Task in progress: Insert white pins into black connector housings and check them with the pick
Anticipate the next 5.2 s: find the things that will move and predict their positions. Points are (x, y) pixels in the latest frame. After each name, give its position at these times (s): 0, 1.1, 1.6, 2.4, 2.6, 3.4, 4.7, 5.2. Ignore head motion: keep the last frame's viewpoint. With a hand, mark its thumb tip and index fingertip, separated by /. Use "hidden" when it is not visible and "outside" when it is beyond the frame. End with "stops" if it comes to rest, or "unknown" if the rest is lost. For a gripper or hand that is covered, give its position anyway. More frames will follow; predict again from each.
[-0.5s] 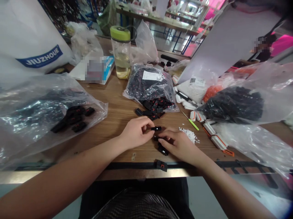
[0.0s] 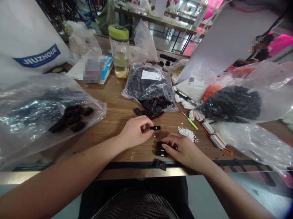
black connector housing: (155, 128) (155, 134) (153, 135) (157, 138) (157, 139) stops
black connector housing: hidden hidden hidden (154, 116) (156, 115) (152, 126) (156, 130) (155, 130)
left hand: (151, 130)/(152, 129) (151, 137)/(153, 136) (152, 137)/(152, 136) (153, 140)/(154, 138) (153, 143)/(155, 139) (152, 128)/(155, 125) (156, 131)/(160, 129) (154, 132)/(157, 130)
right hand: (164, 145)/(161, 145) (162, 130)/(162, 133) (157, 134)/(159, 137) (164, 125)/(158, 125) (166, 116)/(161, 113) (165, 126)/(164, 124) (183, 122)/(182, 126) (163, 129)/(163, 133)

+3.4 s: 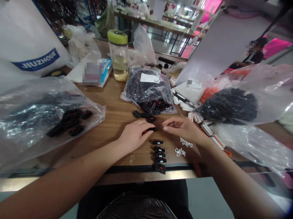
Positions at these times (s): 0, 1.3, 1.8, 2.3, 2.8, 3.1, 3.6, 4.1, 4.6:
left hand: (151, 130)/(154, 128) (155, 133)/(159, 131) (154, 135)/(156, 133) stops
right hand: (164, 128)/(163, 127) (182, 124)/(181, 128) (162, 132)/(163, 135) (158, 133)/(160, 135) (161, 134)/(159, 136) (161, 135)/(158, 136) (177, 128)/(176, 131) (172, 129)/(172, 133) (159, 133)/(159, 135)

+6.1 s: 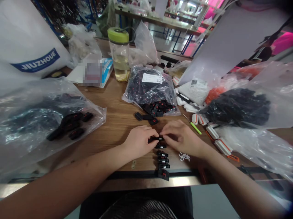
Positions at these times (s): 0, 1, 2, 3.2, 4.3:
black connector housing: (153, 121) (154, 123) (155, 131) (156, 132) (157, 133)
left hand: (157, 140)/(158, 139) (151, 129)/(154, 127) (154, 133)/(153, 132) (155, 135)/(156, 134) (155, 135)/(155, 133)
right hand: (165, 136)/(161, 135) (153, 129)/(150, 117) (186, 132)/(190, 136) (161, 133)/(163, 135) unknown

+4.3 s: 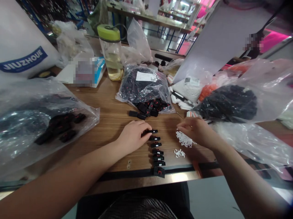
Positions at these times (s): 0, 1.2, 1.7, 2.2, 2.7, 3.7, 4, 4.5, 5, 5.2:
black connector housing: (141, 116) (141, 116) (141, 116) (141, 116) (141, 116) (138, 124) (137, 123) (140, 129) (139, 128) (141, 123)
left hand: (150, 134)/(150, 132) (149, 134)/(150, 132) (149, 134)/(150, 132) (149, 134)/(150, 133) (149, 134)/(150, 132) (143, 124)/(143, 116) (141, 123)/(142, 121) (141, 118)/(140, 124) (143, 131)/(145, 129) (144, 126)/(144, 122)

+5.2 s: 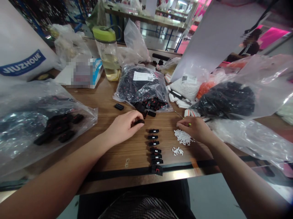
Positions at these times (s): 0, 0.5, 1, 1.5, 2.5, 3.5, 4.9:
black connector housing: (139, 122) (139, 123) (140, 123) (140, 124) (141, 124) (142, 124) (142, 129)
left hand: (141, 124)/(142, 121) (140, 124)/(142, 122) (139, 125)/(143, 122) (140, 127)/(141, 126) (139, 127)/(141, 126) (140, 127)/(141, 126) (138, 132)/(140, 131)
right hand: (179, 125)/(178, 127) (178, 125)/(179, 128) (158, 122)/(158, 126) (145, 122)/(146, 124) (175, 123)/(175, 126) (179, 128)/(181, 131) (152, 114)/(147, 114)

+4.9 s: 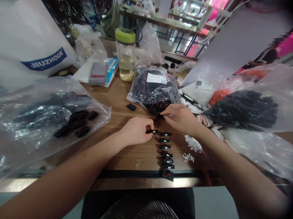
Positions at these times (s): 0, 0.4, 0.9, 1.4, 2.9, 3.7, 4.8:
black connector housing: (152, 131) (153, 139) stops
black connector housing: (157, 115) (157, 117) (156, 116) (151, 124) (150, 127) stops
left hand: (150, 134)/(151, 133) (151, 141)/(152, 140) (156, 124)/(155, 114) (150, 126)/(154, 124) (150, 129)/(152, 127) stops
right hand: (164, 117)/(159, 116) (160, 118)/(155, 117) (155, 121)/(156, 117) (185, 130)/(184, 134) (155, 126)/(156, 128) (174, 124)/(170, 125) (157, 127)/(157, 130)

